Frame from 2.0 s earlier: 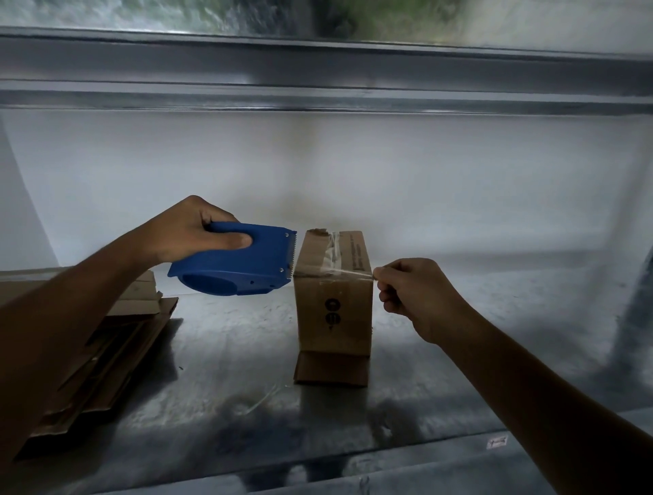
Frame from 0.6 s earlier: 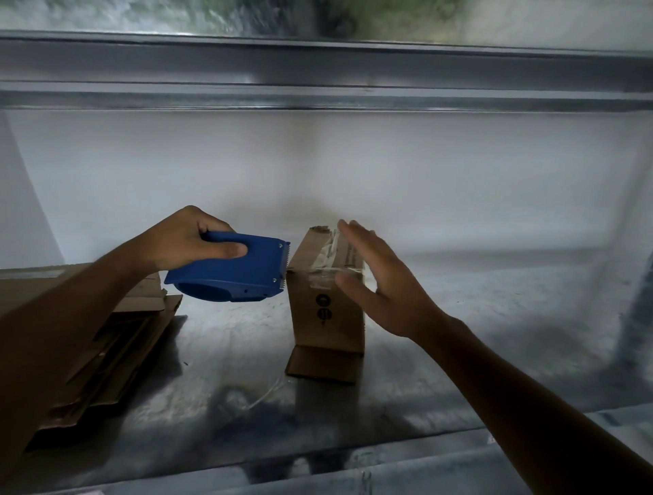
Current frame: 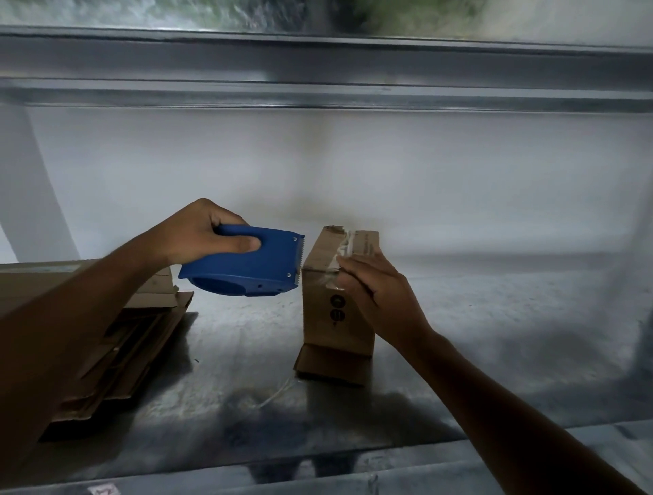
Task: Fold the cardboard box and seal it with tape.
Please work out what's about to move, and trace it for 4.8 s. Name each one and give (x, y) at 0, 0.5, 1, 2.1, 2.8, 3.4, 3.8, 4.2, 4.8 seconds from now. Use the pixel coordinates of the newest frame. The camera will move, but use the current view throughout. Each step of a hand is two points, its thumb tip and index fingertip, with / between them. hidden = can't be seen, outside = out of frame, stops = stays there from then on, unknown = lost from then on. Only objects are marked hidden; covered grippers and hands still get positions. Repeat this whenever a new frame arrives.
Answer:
small brown cardboard box: (338, 303) (358, 302) (357, 301) (356, 302) (350, 303) (346, 301) (366, 302) (368, 298) (348, 300)
blue tape dispenser: (245, 261) (267, 265) (264, 265) (269, 266) (233, 268) (236, 262) (238, 259) (237, 261) (216, 267)
left hand: (256, 233)/(259, 245) (279, 240)/(279, 251) (278, 243)/(278, 251) (285, 255)/(289, 246) (252, 256)/(253, 249) (257, 248)/(256, 240) (258, 246)/(253, 238) (253, 248)/(253, 241) (231, 253)/(234, 244)
right hand: (345, 271)/(340, 260) (366, 272)/(355, 255) (342, 276)/(339, 270) (345, 278)/(341, 266) (325, 280)/(329, 265) (336, 277)/(337, 274) (372, 273)/(371, 266) (324, 278)/(334, 255) (311, 293)/(319, 258)

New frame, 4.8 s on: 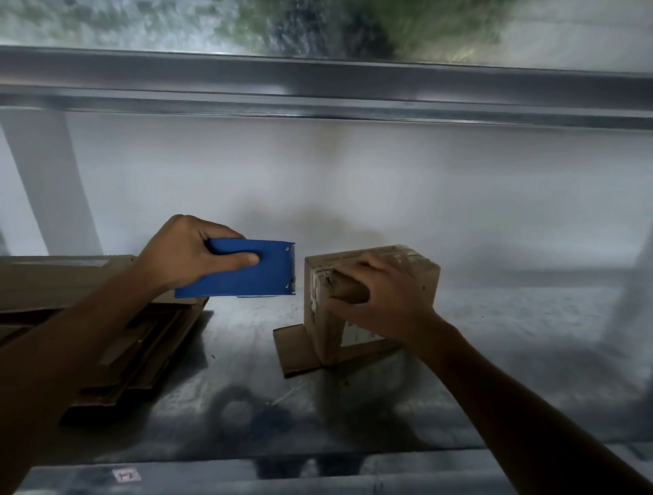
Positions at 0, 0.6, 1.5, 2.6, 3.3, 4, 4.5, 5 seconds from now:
small brown cardboard box: (363, 306) (344, 319) (362, 323) stops
blue tape dispenser: (238, 268) (242, 268) (275, 264) (294, 262) (305, 280) (297, 262) (309, 269) (306, 264)
left hand: (253, 256)/(255, 247) (258, 255)/(262, 245) (293, 250)/(292, 237) (300, 251)/(296, 218) (297, 282)/(303, 237) (292, 287)/(278, 264) (300, 293)/(292, 270) (301, 294)/(288, 268)
right hand: (327, 297)/(335, 264) (379, 300)/(348, 273) (343, 258)/(329, 256) (351, 251)/(336, 240) (348, 266)/(343, 266) (353, 273)/(343, 255) (340, 244)/(327, 239) (340, 247)/(335, 247)

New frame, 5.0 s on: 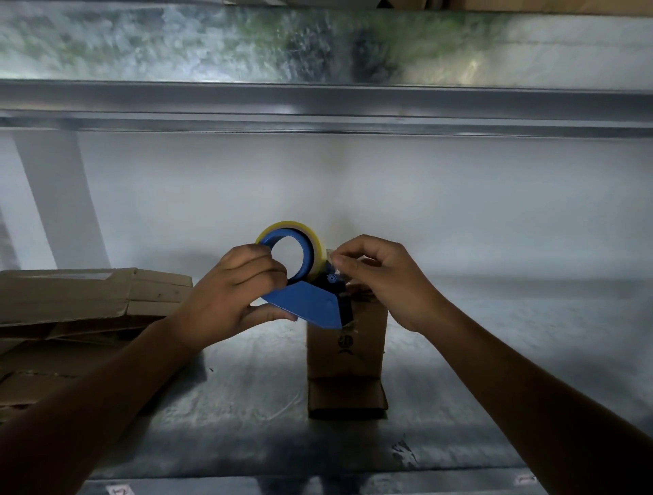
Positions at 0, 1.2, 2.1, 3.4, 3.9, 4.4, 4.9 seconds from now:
blue tape dispenser: (302, 277) (301, 279) (297, 272) (263, 274) (260, 274) (265, 281) (259, 288)
left hand: (297, 307)/(285, 280) (290, 299)/(280, 273) (288, 270)/(277, 255) (279, 255)/(279, 255) (277, 245)/(275, 257) (280, 248)/(276, 263) (280, 256)/(270, 270)
right hand: (336, 259)/(331, 259) (348, 271)/(339, 254) (354, 261)/(344, 249) (399, 271)/(394, 277) (400, 289)/(391, 293) (396, 290)/(388, 292) (380, 288)/(369, 290)

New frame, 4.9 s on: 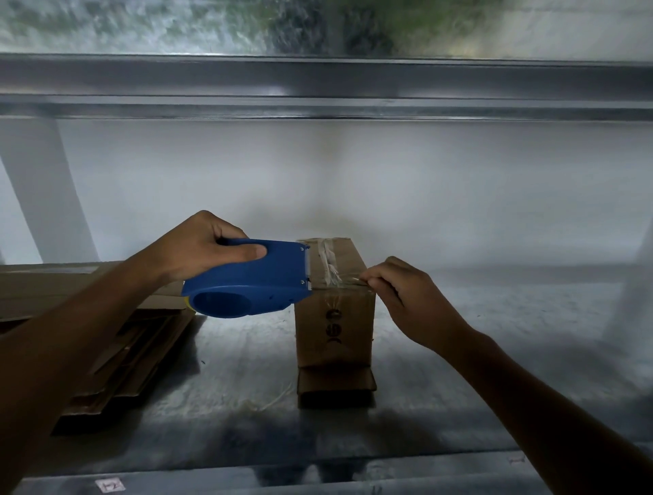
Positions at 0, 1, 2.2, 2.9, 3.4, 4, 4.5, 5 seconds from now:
small brown cardboard box: (335, 317) (328, 322) (316, 316) (315, 315) (313, 313) (316, 313) (312, 319) (322, 321)
blue tape dispenser: (248, 279) (246, 286) (220, 280) (187, 281) (223, 284) (210, 293) (236, 321) (253, 330)
left hand: (268, 245)/(259, 261) (260, 248)/(257, 266) (238, 260)/(246, 255) (206, 262)/(212, 255) (244, 270)/(246, 262) (228, 275)/(211, 285) (250, 313)/(238, 299) (264, 321)/(250, 300)
right hand: (372, 277)/(361, 280) (323, 285)/(307, 273) (309, 287)/(301, 275) (309, 284)/(301, 278) (308, 283)/(301, 279) (295, 292)/(297, 276) (299, 281)/(283, 264) (309, 287)/(303, 265)

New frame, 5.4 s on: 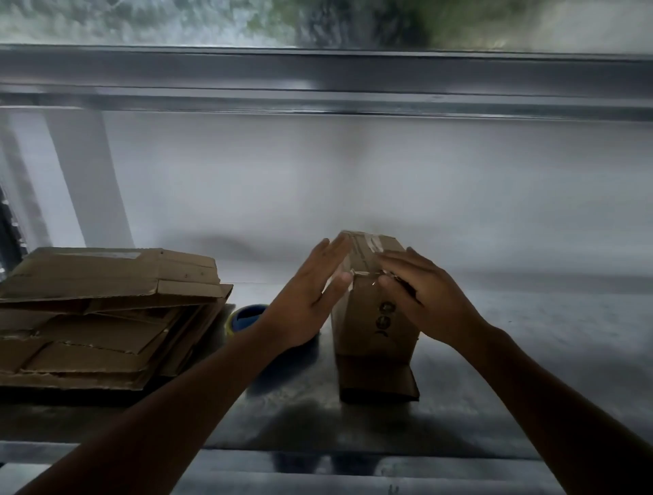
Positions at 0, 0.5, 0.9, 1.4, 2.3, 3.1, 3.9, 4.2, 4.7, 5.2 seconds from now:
small brown cardboard box: (373, 312) (376, 308) (377, 309) (376, 308) (403, 295) (405, 270) outside outside outside outside
left hand: (346, 273)/(348, 234) (355, 283)/(365, 266) (359, 281)/(365, 256) (358, 282)/(368, 258) (376, 250)/(383, 267) (368, 246)/(372, 261) outside outside outside outside
right hand: (382, 275)/(374, 260) (395, 281)/(379, 272) (411, 276)/(398, 252) (413, 276)/(403, 257) (407, 260)/(409, 238) (486, 252)/(461, 251) outside outside outside outside

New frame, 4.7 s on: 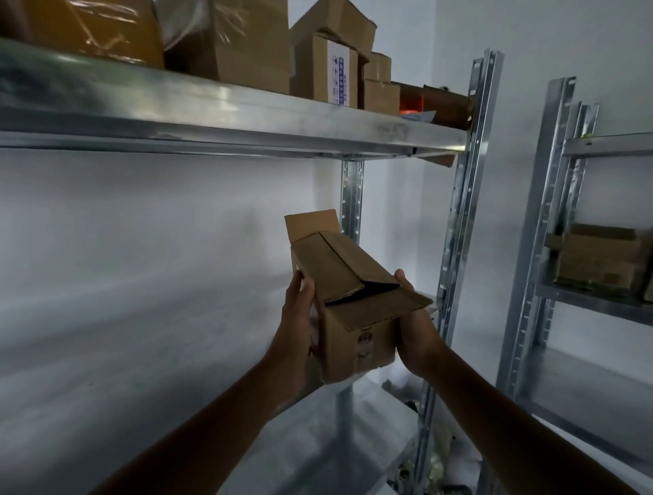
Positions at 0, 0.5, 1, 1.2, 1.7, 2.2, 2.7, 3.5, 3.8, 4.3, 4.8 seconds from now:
small brown cardboard box: (349, 303) (347, 293) (355, 297) (358, 293) (363, 282) (378, 260) (385, 261) (398, 258) (400, 257) (400, 257) hidden
left hand: (308, 273)/(314, 262) (336, 260)/(321, 244) (349, 278)/(323, 251) (319, 276)/(311, 259) (337, 277)/(309, 247) (373, 254)/(340, 239) (372, 249)/(349, 247) (381, 236)/(356, 230) (371, 235)/(351, 226) (264, 303)/(236, 291) outside
right hand: (397, 271)/(363, 283) (372, 271)/(361, 257) (372, 277)/(372, 251) (400, 260)/(387, 260) (416, 256)/(399, 258) (420, 238)/(405, 239) (412, 234)/(403, 234) (415, 226)/(408, 215) (406, 235)/(389, 225) (309, 291)/(291, 268) outside

